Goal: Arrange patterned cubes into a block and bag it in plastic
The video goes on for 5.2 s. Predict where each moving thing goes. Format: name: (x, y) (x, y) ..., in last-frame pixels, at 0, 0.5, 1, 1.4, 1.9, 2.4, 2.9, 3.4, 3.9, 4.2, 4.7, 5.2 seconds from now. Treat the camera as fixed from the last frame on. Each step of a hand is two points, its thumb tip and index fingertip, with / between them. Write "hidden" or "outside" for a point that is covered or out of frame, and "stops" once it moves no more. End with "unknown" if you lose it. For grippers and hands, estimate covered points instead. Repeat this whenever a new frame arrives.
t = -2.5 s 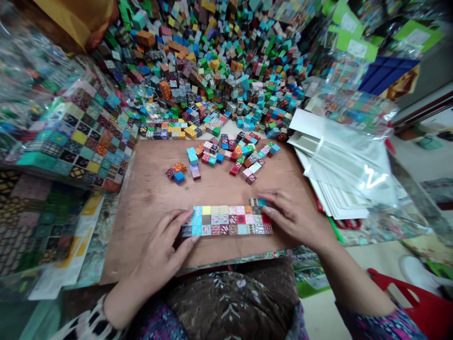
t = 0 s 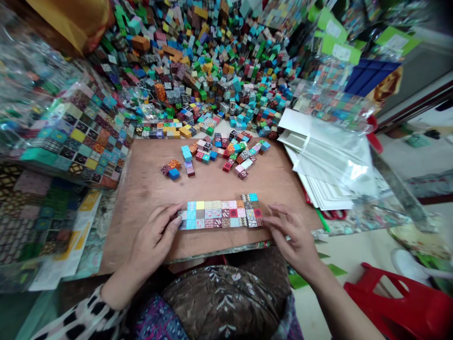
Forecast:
left hand: (179, 219)/(185, 206) (181, 219)/(185, 207) (181, 220)/(187, 208) (182, 220)/(187, 208) (181, 220)/(186, 207) (181, 219)/(187, 208) (179, 219)/(186, 208) (177, 219)/(187, 208) (172, 220)/(187, 207) (172, 219)/(187, 208) (173, 219)/(187, 208) (191, 232)/(190, 209)
right hand: (273, 227)/(263, 218) (270, 228)/(259, 223) (263, 228)/(254, 227) (253, 226)/(244, 225) (244, 225)/(236, 225) (235, 226)/(225, 226) (226, 226)/(216, 226) (216, 228)/(205, 227) (211, 229)/(197, 227) (203, 231)/(189, 229) (196, 239)/(181, 231) (232, 231)/(233, 201)

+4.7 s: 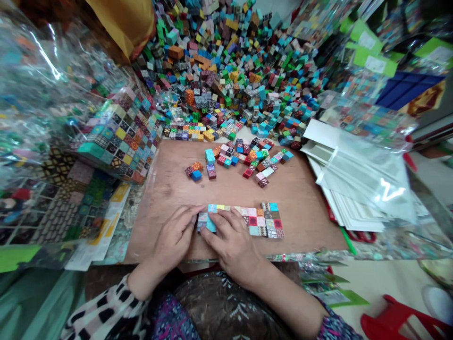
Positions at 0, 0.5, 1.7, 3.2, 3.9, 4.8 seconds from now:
left hand: (195, 218)/(207, 209) (210, 233)/(210, 210) (210, 232)/(211, 210) (255, 232)/(253, 206) (255, 234)/(256, 207) unknown
right hand: (215, 241)/(201, 231) (250, 237)/(254, 207) (251, 235)/(256, 205) (275, 215)/(268, 197) (267, 210)/(261, 197) (296, 206)/(280, 199)

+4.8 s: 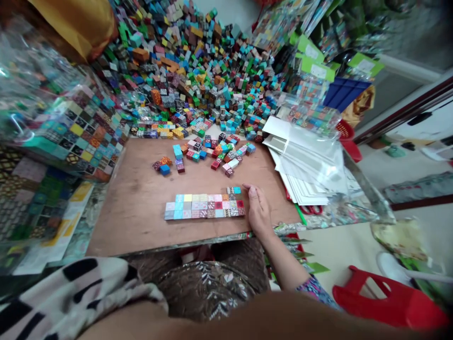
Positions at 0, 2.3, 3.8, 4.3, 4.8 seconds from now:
aqua and purple cube strip: (178, 159) hidden (202, 179) (175, 180) (162, 173)
white, pink and maroon cube strip: (231, 165) (231, 165) (231, 165) (224, 169) (218, 173)
right hand: (253, 189)/(243, 187) (245, 191)/(238, 190) (241, 184)/(238, 185) unknown

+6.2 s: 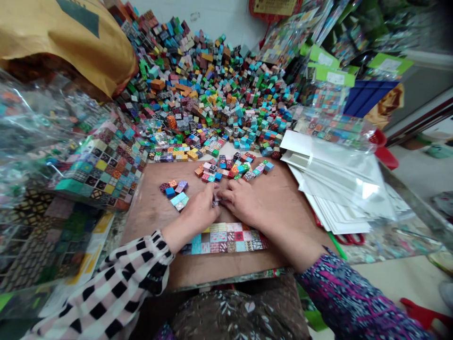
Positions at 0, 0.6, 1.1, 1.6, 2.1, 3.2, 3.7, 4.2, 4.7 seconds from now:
white, pink and maroon cube strip: (217, 200) (226, 198) (226, 211) (232, 215) (233, 218) stops
speckled, teal and lilac cube strip: (254, 173) (254, 173) (254, 173) (254, 173) (254, 173) (254, 173) (252, 180) (255, 197) (255, 196)
small green, blue and brown cube cluster: hidden hidden hidden hidden hidden (267, 166) (267, 177) (267, 187) (265, 186)
left hand: (214, 207)/(218, 188) (212, 203)/(228, 187) (215, 210)/(218, 211) (221, 216)/(224, 219) (224, 228)/(228, 214) (227, 247)/(227, 206) (236, 216)/(239, 201) (243, 195)/(244, 195) (241, 197)/(243, 196)
right hand: (222, 198)/(219, 198) (242, 203)/(237, 199) (251, 201)/(245, 203) (260, 212)/(252, 206) (258, 216)/(252, 204) (257, 195)/(258, 170) (255, 184)/(252, 176) (257, 202)/(254, 193) (251, 201)/(249, 193)

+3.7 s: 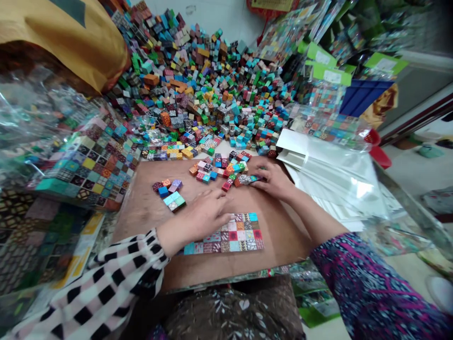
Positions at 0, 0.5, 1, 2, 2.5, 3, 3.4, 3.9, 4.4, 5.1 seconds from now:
speckled, teal and lilac cube strip: (247, 179) (251, 196) (251, 196) (252, 198) (241, 197) (213, 202) (205, 206) (197, 199) (190, 207) (188, 218)
small green, blue and brown cube cluster: (262, 176) (262, 187) (260, 185) (261, 192) (266, 191) (271, 190) stops
left hand: (231, 216)/(234, 201) (238, 194)/(239, 194) (236, 196)/(239, 195) (250, 202)/(247, 195) (225, 199)/(226, 197) (199, 201)/(200, 204) (186, 207)/(193, 205) (180, 202)/(189, 192) (167, 210)/(181, 204) (172, 219)/(183, 210)
right hand: (250, 183)/(247, 175) (252, 201)/(250, 193) (246, 200)/(244, 192) (263, 199)/(255, 189) (266, 200)/(257, 193) (265, 211)/(250, 205) (262, 212)/(249, 204) (275, 201)/(277, 190) (277, 200)/(278, 192) (281, 201)/(280, 192)

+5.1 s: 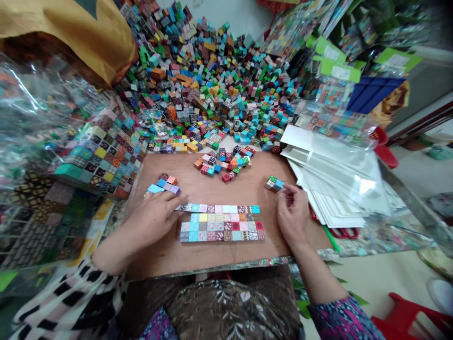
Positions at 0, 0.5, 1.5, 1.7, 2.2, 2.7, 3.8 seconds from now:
speckled, teal and lilac cube strip: (193, 208) (193, 208) (179, 211) (178, 212) (179, 213) (176, 214) (190, 210)
left hand: (178, 208)/(188, 200) (184, 209)/(192, 202) (171, 218)/(180, 203) (171, 215)/(181, 209) (169, 220)/(184, 204) (170, 217)/(183, 199) (178, 215)/(182, 217)
right hand: (284, 195)/(283, 186) (197, 245)/(200, 207) (196, 244)/(198, 209) (197, 241)/(198, 209) (194, 237)/(195, 209) (175, 239)/(179, 211) (205, 227)/(203, 208)

